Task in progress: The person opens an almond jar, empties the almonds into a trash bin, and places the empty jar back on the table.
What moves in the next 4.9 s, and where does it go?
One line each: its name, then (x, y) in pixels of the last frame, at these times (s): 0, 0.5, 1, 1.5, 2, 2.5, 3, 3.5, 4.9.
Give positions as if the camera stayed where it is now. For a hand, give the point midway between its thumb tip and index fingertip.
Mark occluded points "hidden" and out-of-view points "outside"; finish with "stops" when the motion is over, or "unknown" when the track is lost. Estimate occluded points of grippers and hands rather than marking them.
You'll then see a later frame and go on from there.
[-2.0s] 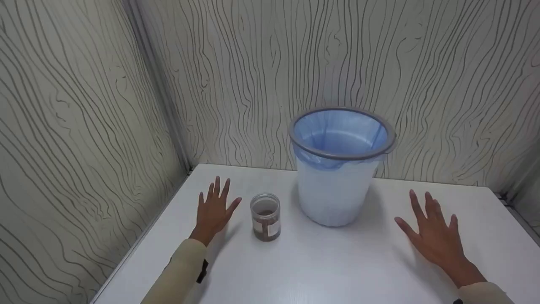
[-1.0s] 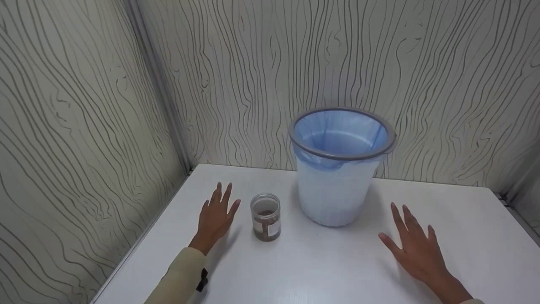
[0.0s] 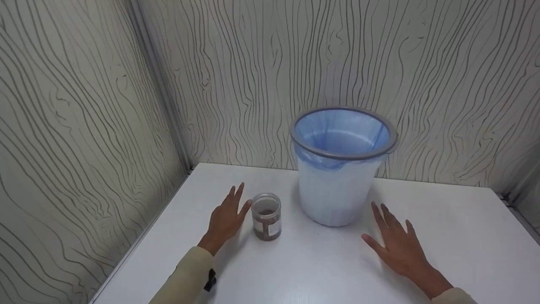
clear almond jar with lid: (267, 217) (267, 217) (267, 217) (267, 217) (268, 217) (271, 219) (274, 221) (281, 223) (288, 229)
left hand: (254, 199) (259, 200) (264, 202) (270, 206) (275, 214) unknown

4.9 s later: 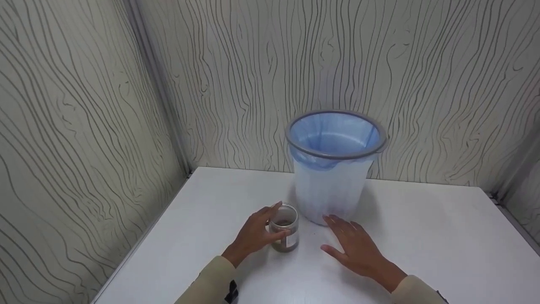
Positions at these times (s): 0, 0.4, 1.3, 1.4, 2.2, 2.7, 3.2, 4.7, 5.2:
clear almond jar with lid: (285, 228) (288, 229) (297, 225) (299, 225) (309, 224) (315, 222) (321, 220) (327, 218) (329, 218)
left hand: (292, 223) (296, 224) (303, 220) (304, 220) (312, 217) (316, 215) (321, 213) (326, 212) (328, 212)
right hand: (329, 239) (327, 239) (331, 233) (332, 232) (332, 231) (330, 229) (331, 226) (336, 227) (338, 229)

